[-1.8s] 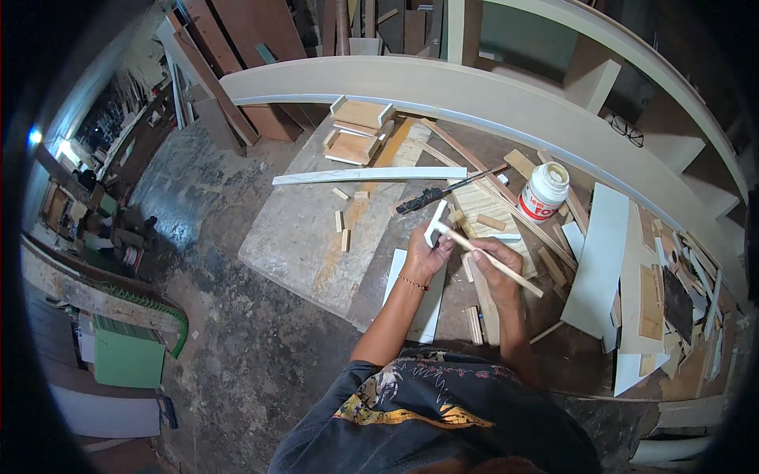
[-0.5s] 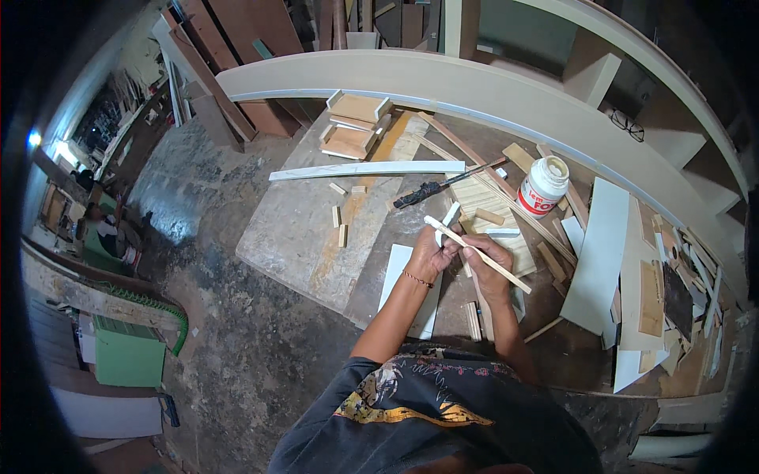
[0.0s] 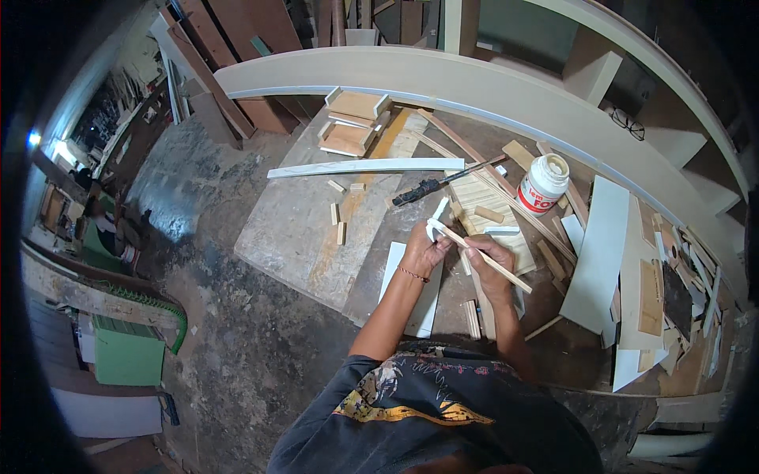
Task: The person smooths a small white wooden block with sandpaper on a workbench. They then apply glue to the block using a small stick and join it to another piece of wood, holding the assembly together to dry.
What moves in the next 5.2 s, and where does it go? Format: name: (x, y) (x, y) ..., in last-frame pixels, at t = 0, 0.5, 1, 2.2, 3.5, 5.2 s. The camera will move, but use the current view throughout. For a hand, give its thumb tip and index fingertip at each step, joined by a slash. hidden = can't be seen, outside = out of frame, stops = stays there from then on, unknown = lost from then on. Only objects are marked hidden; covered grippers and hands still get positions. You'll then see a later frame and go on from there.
small white wooden block: (436, 218) (439, 219) (439, 218) (446, 218) (444, 222) (413, 217)
thin wooden glue stick: (480, 255) (493, 250) (498, 249) (509, 234) (506, 234) (465, 244)
left hand: (434, 217)/(445, 222) (434, 211)/(446, 214) (437, 212)/(446, 204) (444, 211)/(452, 211) (442, 210)/(452, 214) (408, 211)/(422, 210)
right hand: (468, 250)/(467, 241) (478, 245)/(477, 236) (481, 243)/(478, 235) (493, 225)/(492, 214) (489, 227)/(490, 216) (448, 238)/(446, 227)

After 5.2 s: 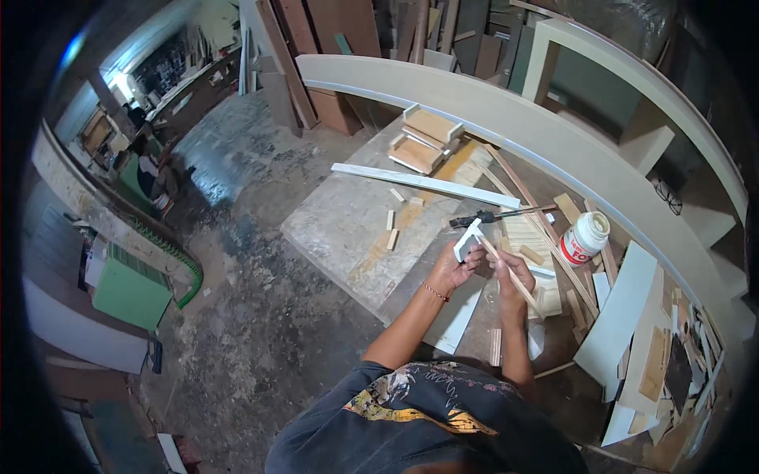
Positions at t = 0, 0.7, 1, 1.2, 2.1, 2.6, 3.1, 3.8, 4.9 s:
small white wooden block: (467, 239) (409, 229) (405, 218) (395, 215) (408, 220) (404, 223) (401, 229) (436, 237) (502, 273)
thin wooden glue stick: (510, 273) (449, 278) (446, 257) (430, 263) (445, 247) (444, 253) (433, 261) (466, 284) (547, 315)
left hand: (464, 233)/(477, 235) (408, 224)/(415, 220) (399, 206)/(407, 207) (390, 200)/(396, 203) (412, 204)/(414, 210) (408, 209)/(413, 215) (403, 218)/(410, 222) (437, 228)/(444, 231) (501, 266)/(510, 270)
right hand: (497, 264)/(497, 254) (434, 270)/(433, 259) (435, 248)/(436, 238) (418, 252)/(417, 243) (434, 235)/(438, 227) (430, 237)/(435, 231) (423, 247)/(427, 239) (452, 272)/(456, 265) (540, 304)/(541, 294)

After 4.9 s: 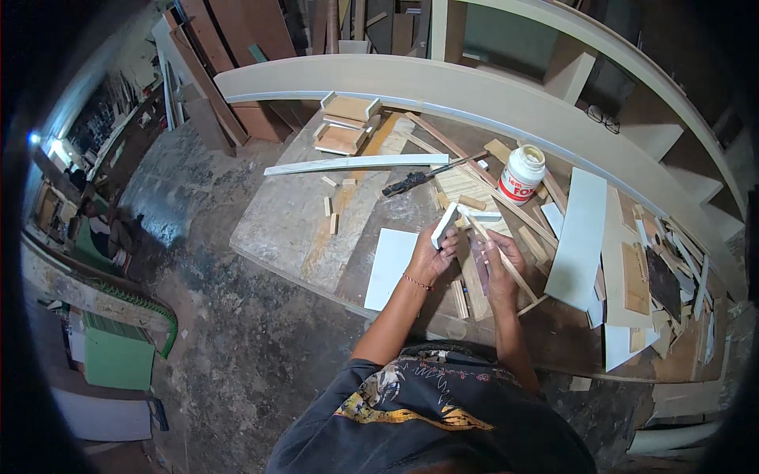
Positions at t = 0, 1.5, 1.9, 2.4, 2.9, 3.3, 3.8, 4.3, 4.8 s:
small white wooden block: (444, 225) (430, 207) (433, 207) (439, 209) (442, 212) stops
thin wooden glue stick: (499, 252) (475, 247) (480, 247) (487, 242) (487, 240) (489, 237) (501, 231) (504, 227) (497, 230)
left hand: (441, 218)/(451, 220) (425, 206)/(436, 206) (431, 201)/(439, 202) (438, 195)/(441, 197) (439, 196)/(441, 198) (440, 203)/(444, 207) (442, 205)/(452, 207) stops
right hand: (488, 243)/(486, 233) (462, 240)/(458, 231) (468, 239)/(464, 231) (474, 234)/(470, 226) (472, 235)/(469, 227) (478, 231)/(475, 224) (487, 223)/(485, 214) (490, 218)/(489, 210) (485, 223)/(483, 212)

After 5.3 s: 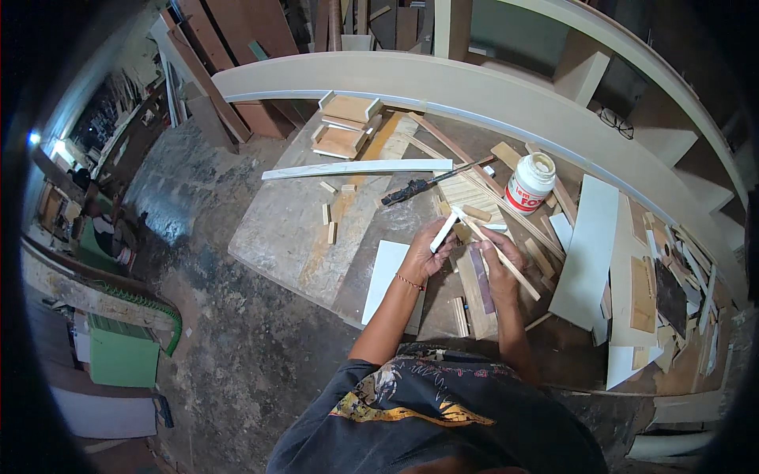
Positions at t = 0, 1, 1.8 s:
thin wooden glue stick: (498, 252) (492, 250) (484, 266)
right hand: (485, 244)/(482, 229) (477, 235)/(472, 224) (467, 248)/(463, 236)

